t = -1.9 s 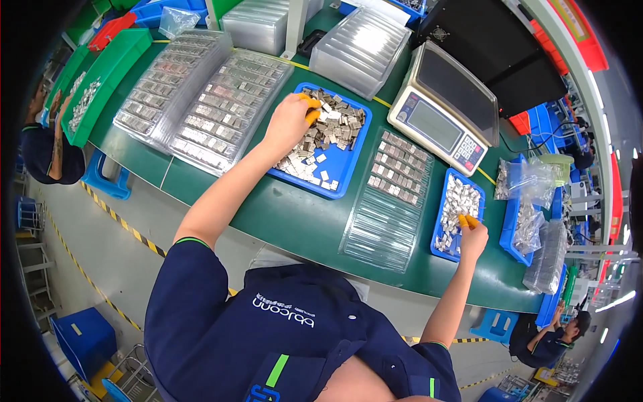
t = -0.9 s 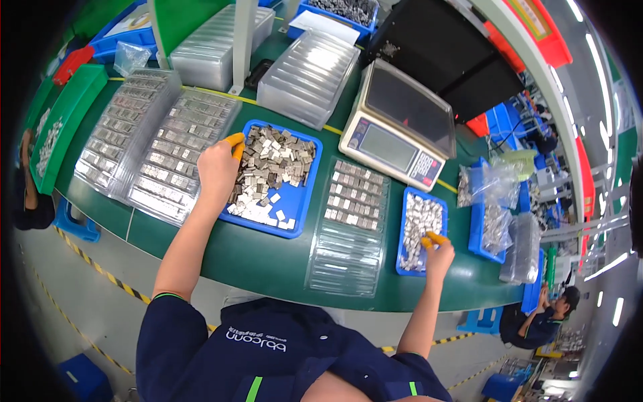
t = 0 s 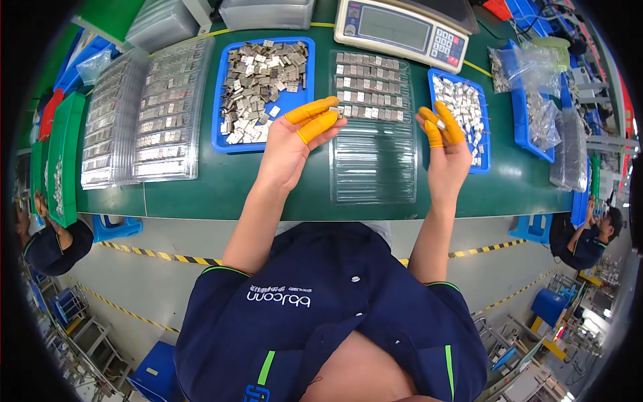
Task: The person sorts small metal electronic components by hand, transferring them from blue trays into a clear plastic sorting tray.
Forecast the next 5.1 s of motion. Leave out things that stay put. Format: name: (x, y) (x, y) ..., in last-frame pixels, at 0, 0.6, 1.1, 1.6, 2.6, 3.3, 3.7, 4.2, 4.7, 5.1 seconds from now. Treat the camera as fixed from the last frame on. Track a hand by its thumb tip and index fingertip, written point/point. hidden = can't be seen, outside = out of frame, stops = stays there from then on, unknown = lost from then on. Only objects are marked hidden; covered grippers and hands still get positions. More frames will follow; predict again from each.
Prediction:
small metal shell: (336, 109) (366, 129) (362, 137) (365, 141) (378, 155) hidden hidden (342, 151) (337, 132) (343, 128)
small white wired insert: (440, 125) (382, 128) (373, 139) (374, 142) (382, 159) hidden hidden hidden hidden hidden
left hand: (327, 117)/(332, 102) (361, 139)/(362, 122) (354, 142)/(354, 126) (355, 148)/(356, 131) (373, 159)/(372, 129) (346, 155)/(352, 163) (340, 149)/(345, 146) (337, 148)/(335, 144) (333, 125)/(333, 127) (297, 125)/(307, 128)
right hand: (432, 126)/(437, 106) (381, 137)/(381, 122) (385, 151)/(384, 140) (384, 148)/(386, 137) (378, 166)/(375, 148) (364, 164)/(362, 147) (358, 159)/(357, 140) (355, 157)/(353, 145) (350, 136)/(350, 124) (363, 130)/(357, 122)

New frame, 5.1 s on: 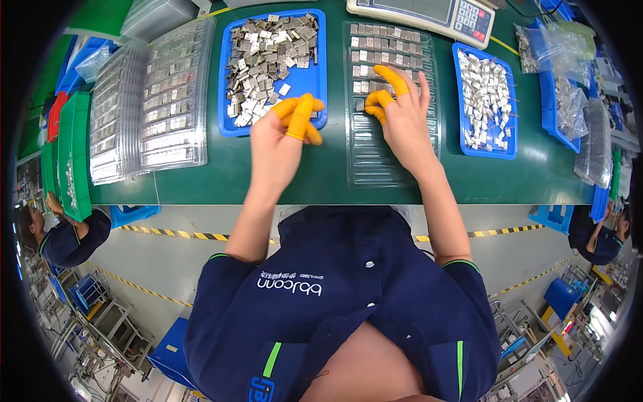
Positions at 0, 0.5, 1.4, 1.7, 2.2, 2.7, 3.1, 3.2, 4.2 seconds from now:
small metal shell: hidden hidden hidden (280, 90) (353, 93) (356, 93) (359, 94) (358, 94) (372, 109)
small white wired insert: hidden hidden (502, 118) (489, 121) (443, 109) (374, 100) (371, 95) (376, 94) (385, 112)
left hand: (308, 104)/(320, 106) (298, 111)/(286, 100) (285, 99)/(277, 84) (293, 96)/(286, 84) (351, 102)/(348, 87) (359, 114)/(359, 90) (357, 106)/(355, 85) (357, 107)/(355, 85) (363, 116)/(365, 102)
right hand: (382, 107)/(376, 99) (475, 108)/(483, 96) (499, 122)/(503, 119) (492, 127)/(496, 124) (391, 107)/(398, 90) (383, 114)/(383, 93) (384, 108)/(384, 90) (386, 106)/(386, 90) (393, 122)/(395, 107)

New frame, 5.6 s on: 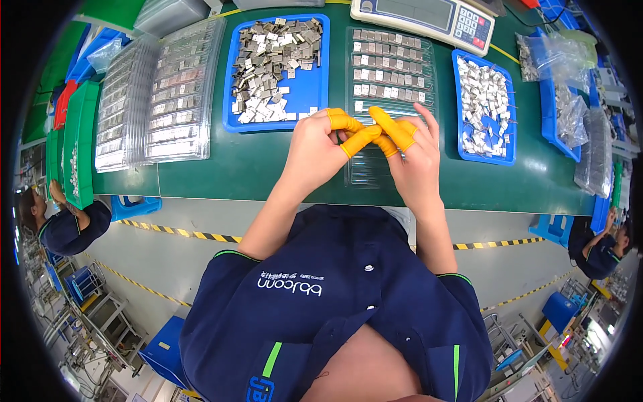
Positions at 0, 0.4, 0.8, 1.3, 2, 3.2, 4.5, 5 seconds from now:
small metal shell: hidden (363, 133) (360, 130) (357, 119) (365, 106) stops
small metal shell: hidden hidden hidden hidden hidden (340, 87) (374, 120) (372, 149)
small white wired insert: hidden hidden hidden hidden hidden (432, 110) (380, 123) (379, 153)
left hand: (368, 138)/(361, 131) (362, 142)/(362, 141) (359, 137)/(362, 138) (347, 124)/(353, 128) (295, 113)/(287, 107) (335, 98)/(334, 75) (366, 132)/(367, 118) (371, 157)/(362, 135)
right hand: (383, 138)/(383, 118) (378, 155)/(373, 127) (385, 142)/(382, 114) (370, 134)/(370, 122) (427, 117)/(432, 105) (437, 119)/(437, 101) (388, 133)/(390, 116) (381, 159)/(379, 137)

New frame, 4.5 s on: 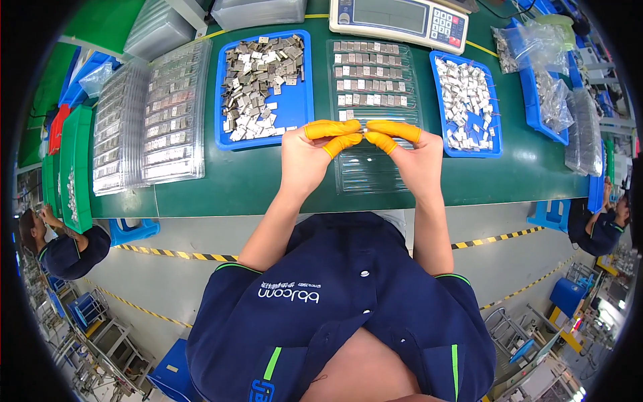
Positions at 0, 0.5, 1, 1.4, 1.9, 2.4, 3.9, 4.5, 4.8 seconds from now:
small metal shell: (360, 128) (360, 155) (353, 145) (347, 139) (358, 114) stops
small white wired insert: (366, 130) (367, 158) hidden hidden hidden hidden hidden hidden hidden
small metal shell: hidden hidden hidden hidden hidden hidden (291, 76) (358, 109) (384, 125)
small white wired insert: hidden hidden hidden hidden hidden hidden (463, 119) (428, 90) (381, 105)
left hand: (353, 140)/(353, 126) (359, 162)/(349, 142) (355, 131)/(360, 136) (345, 132)/(349, 136) (316, 123)/(325, 122) (293, 89)/(289, 76) (296, 82)/(291, 71) (352, 121)/(353, 111) (376, 135)/(380, 125)
right hand: (375, 138)/(374, 122) (370, 163)/(365, 143) (373, 142)/(370, 122) (376, 133)/(380, 115) (377, 121)/(374, 113) (425, 106)/(428, 95) (456, 121)/(466, 115) (429, 106)/(435, 92) (390, 123)/(394, 103)

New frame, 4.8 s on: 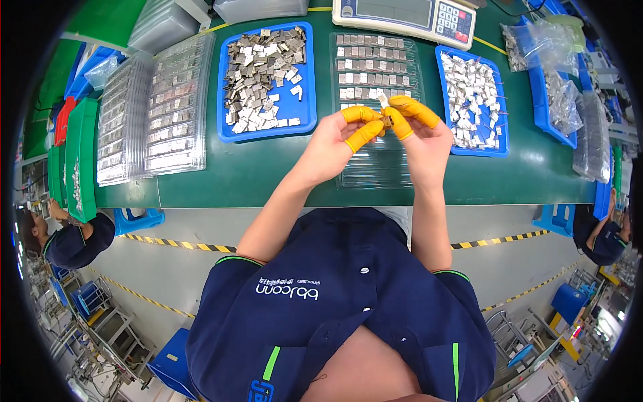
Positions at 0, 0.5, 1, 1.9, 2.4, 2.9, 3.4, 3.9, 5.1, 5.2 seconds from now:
small metal shell: (386, 121) (369, 119) (362, 115) (366, 156) (368, 143) (370, 132) (370, 111) stops
small white wired insert: (383, 99) (372, 103) (378, 113) (368, 161) hidden hidden hidden hidden hidden hidden
left hand: (377, 130)/(381, 121) (365, 129)/(373, 120) (354, 116)/(359, 109) (360, 149)/(366, 151) (365, 135)/(360, 131) (351, 132)/(356, 131) (295, 111)/(306, 113) (283, 80)/(280, 68) (282, 91)/(278, 77) (283, 89)/(280, 75)
right hand: (392, 118)/(396, 98) (382, 124)/(383, 111) (385, 122)/(391, 107) (365, 171)/(362, 138) (384, 141)/(379, 124) (395, 128)/(399, 103) (391, 119)/(386, 112) (459, 108)/(463, 95) (472, 115)/(480, 103) (472, 113)/(479, 100)

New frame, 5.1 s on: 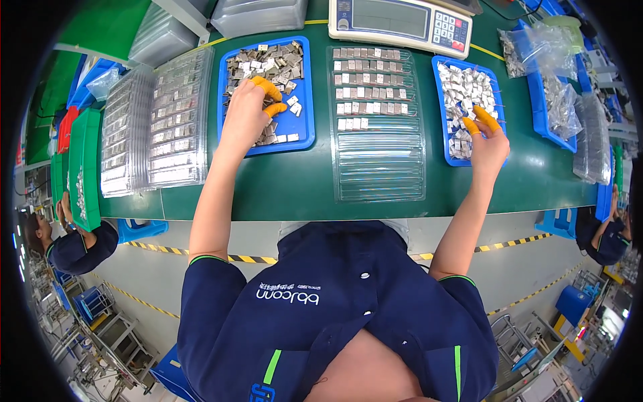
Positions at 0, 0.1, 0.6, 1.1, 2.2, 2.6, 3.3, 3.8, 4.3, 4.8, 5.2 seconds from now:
small metal shell: hidden hidden (364, 112) (375, 139) (371, 123) (373, 124) (371, 123) (371, 123) (371, 123) hidden hidden
small white wired insert: (471, 116) (471, 114) (381, 112) (384, 147) hidden hidden hidden hidden hidden hidden hidden
small metal shell: hidden hidden hidden hidden hidden hidden hidden hidden (329, 109) (362, 120) (369, 121)
small white wired insert: hidden hidden hidden hidden hidden hidden hidden (480, 119) (438, 106) (399, 109) (388, 115)
left hand: (280, 106)/(276, 91) (281, 104)/(278, 90) (355, 122)/(356, 105) (363, 144)/(363, 127) (308, 133)/(311, 125) (287, 115)/(290, 106) (291, 107)/(287, 94) (287, 98)/(282, 82) (319, 115)/(324, 104) (351, 122)/(351, 108) (361, 128)/(361, 111)
right hand: (470, 123)/(477, 111) (470, 122)/(477, 109) (388, 128)/(388, 103) (384, 149)/(388, 126) (385, 129)/(380, 121) (381, 131)/(382, 124) (463, 128)/(467, 117) (478, 125)/(484, 114) (441, 116)/(440, 101) (406, 116)/(412, 96) (396, 129)/(398, 109)

